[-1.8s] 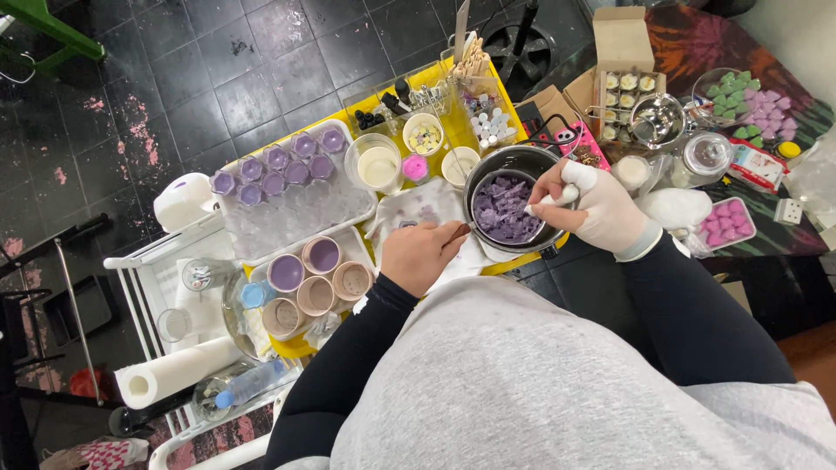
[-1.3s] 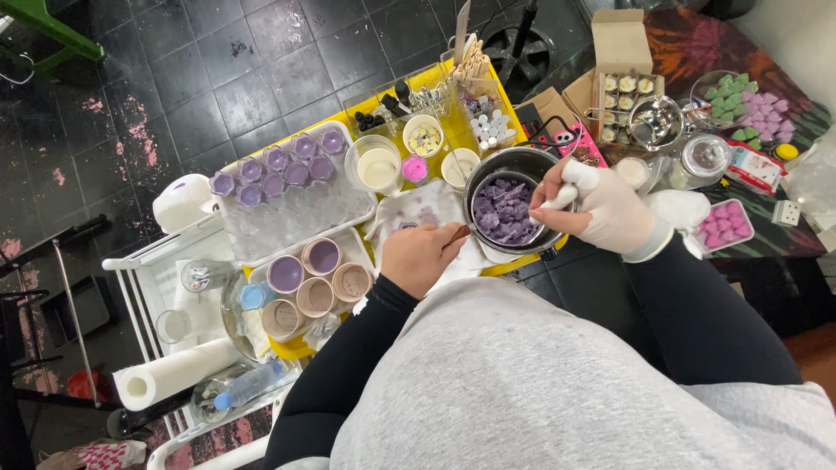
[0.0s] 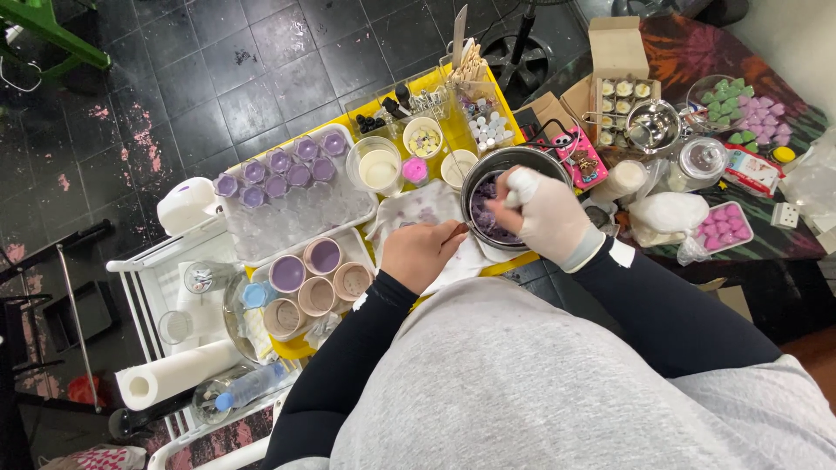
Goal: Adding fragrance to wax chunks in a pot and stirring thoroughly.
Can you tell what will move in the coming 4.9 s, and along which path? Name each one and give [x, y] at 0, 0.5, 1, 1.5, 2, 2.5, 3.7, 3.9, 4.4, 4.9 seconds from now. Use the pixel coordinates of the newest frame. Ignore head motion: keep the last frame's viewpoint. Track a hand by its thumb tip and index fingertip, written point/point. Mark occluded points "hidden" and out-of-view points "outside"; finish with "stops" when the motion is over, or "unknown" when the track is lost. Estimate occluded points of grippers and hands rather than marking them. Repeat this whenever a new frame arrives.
white-handled metal spoon: [504, 205] [545, 192] [541, 205] [534, 208] [529, 217] [541, 208] hidden hidden [519, 250] [528, 243]
right hand: [487, 217]/[499, 205] [539, 179]/[558, 171] [533, 210]/[542, 200] [524, 208]/[536, 196] [524, 231]/[541, 227] [544, 188]/[559, 188] [495, 264]/[478, 254] [505, 274]/[488, 269] [512, 286]/[518, 281] [541, 275]/[530, 276]

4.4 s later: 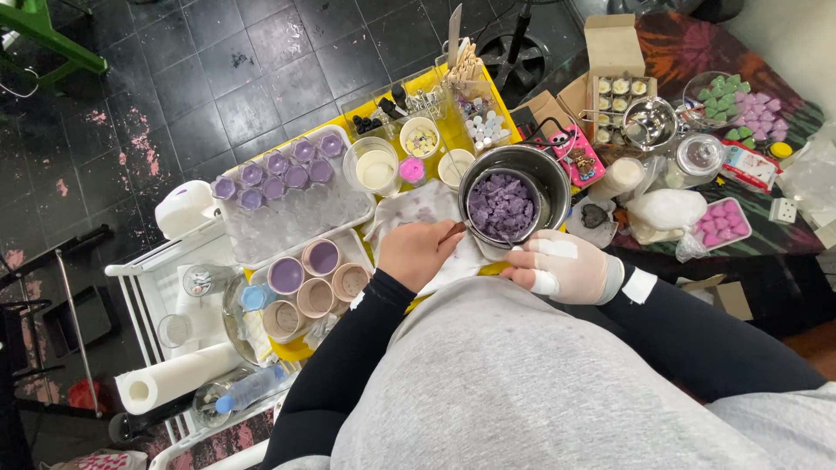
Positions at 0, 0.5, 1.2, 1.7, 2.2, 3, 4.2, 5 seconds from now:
white-handled metal spoon: [517, 248] [527, 241] [536, 204] [502, 227] [528, 214] [541, 197] [545, 202] [550, 173]
right hand: [512, 284]/[517, 279] [540, 273]/[529, 273] [543, 186]/[559, 182] [505, 227]/[514, 224] [524, 210]/[528, 207] [549, 202]/[554, 175] [534, 206]/[540, 194] [546, 144]/[551, 136]

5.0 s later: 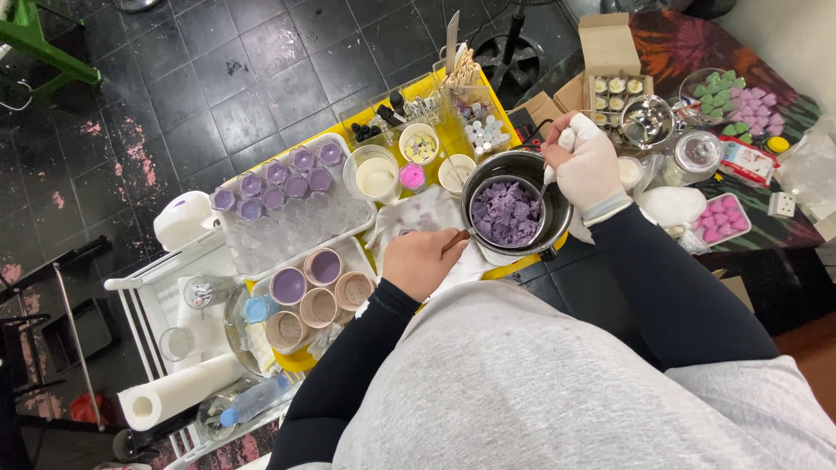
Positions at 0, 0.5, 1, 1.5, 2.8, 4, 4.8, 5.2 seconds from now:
white-handled metal spoon: [549, 176] [542, 186] [557, 186] [550, 191] [537, 240] [543, 169] [527, 194] [537, 170]
right hand: [544, 148]/[549, 140] [537, 165]/[542, 157] [561, 152]/[576, 144] [560, 193]/[570, 182] [543, 243]/[543, 239] [536, 134]/[545, 135] [521, 201]/[527, 193] [533, 144]/[540, 143]

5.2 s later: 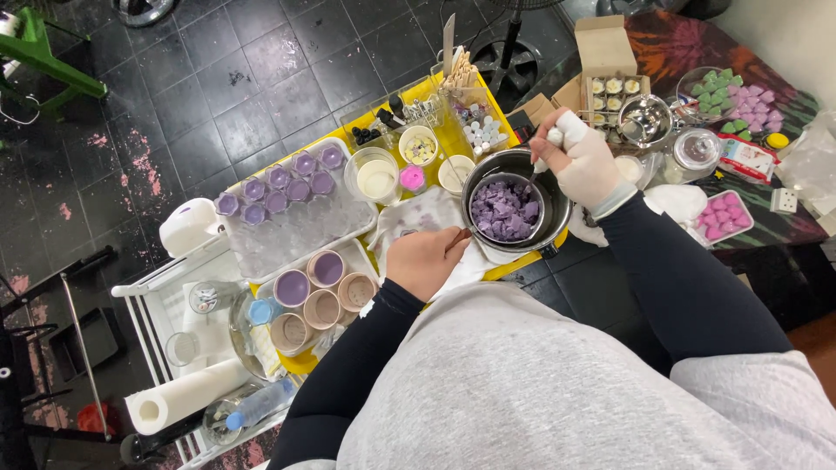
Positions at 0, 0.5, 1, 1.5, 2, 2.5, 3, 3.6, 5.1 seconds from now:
white-handled metal spoon: [539, 167] [514, 160] [497, 166] [523, 175] [543, 192] [518, 183] [514, 156] [520, 218] [553, 184]
right hand: [535, 141]/[542, 140] [497, 144]/[501, 139] [475, 159]/[473, 153] [505, 161]/[510, 159] [549, 201]/[555, 193] [518, 191]/[517, 183] [503, 137]/[509, 128] [526, 226]/[522, 222] [564, 164]/[572, 162]

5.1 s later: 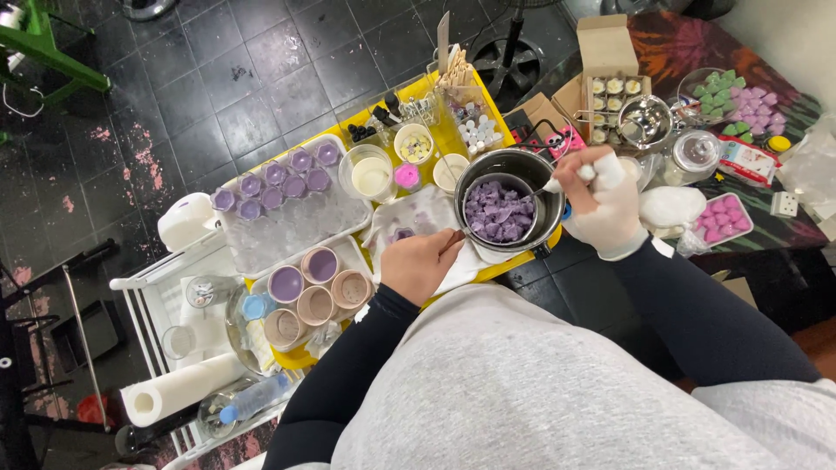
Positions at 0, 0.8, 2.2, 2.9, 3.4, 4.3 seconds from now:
white-handled metal spoon: [551, 187] [539, 192] [552, 215] [559, 207] [551, 213] [568, 208]
right hand: [563, 167]/[571, 164] [542, 193]/[552, 189] [556, 233]/[559, 228] [580, 208]/[589, 201] [571, 214]/[582, 209] [595, 223]/[608, 211]

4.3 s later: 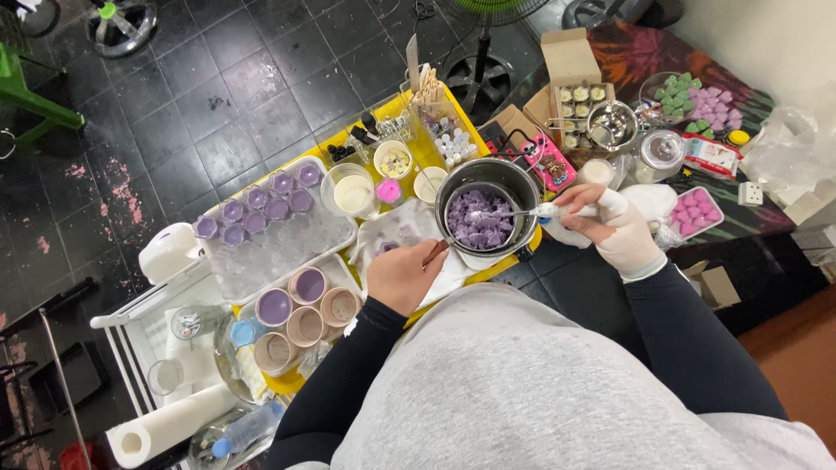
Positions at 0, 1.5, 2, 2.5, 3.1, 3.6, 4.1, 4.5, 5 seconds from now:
white-handled metal spoon: [538, 211] [542, 208] [544, 215] [550, 200] [537, 193] [549, 190] [535, 186] [537, 184] [538, 214]
right hand: [565, 224]/[575, 212] [574, 212]/[579, 207] [569, 211]/[573, 205] [579, 194]/[584, 185] [568, 194]/[577, 183] [586, 193]/[589, 187] [564, 188]/[570, 177] [567, 168]/[573, 162] [562, 200]/[570, 194]

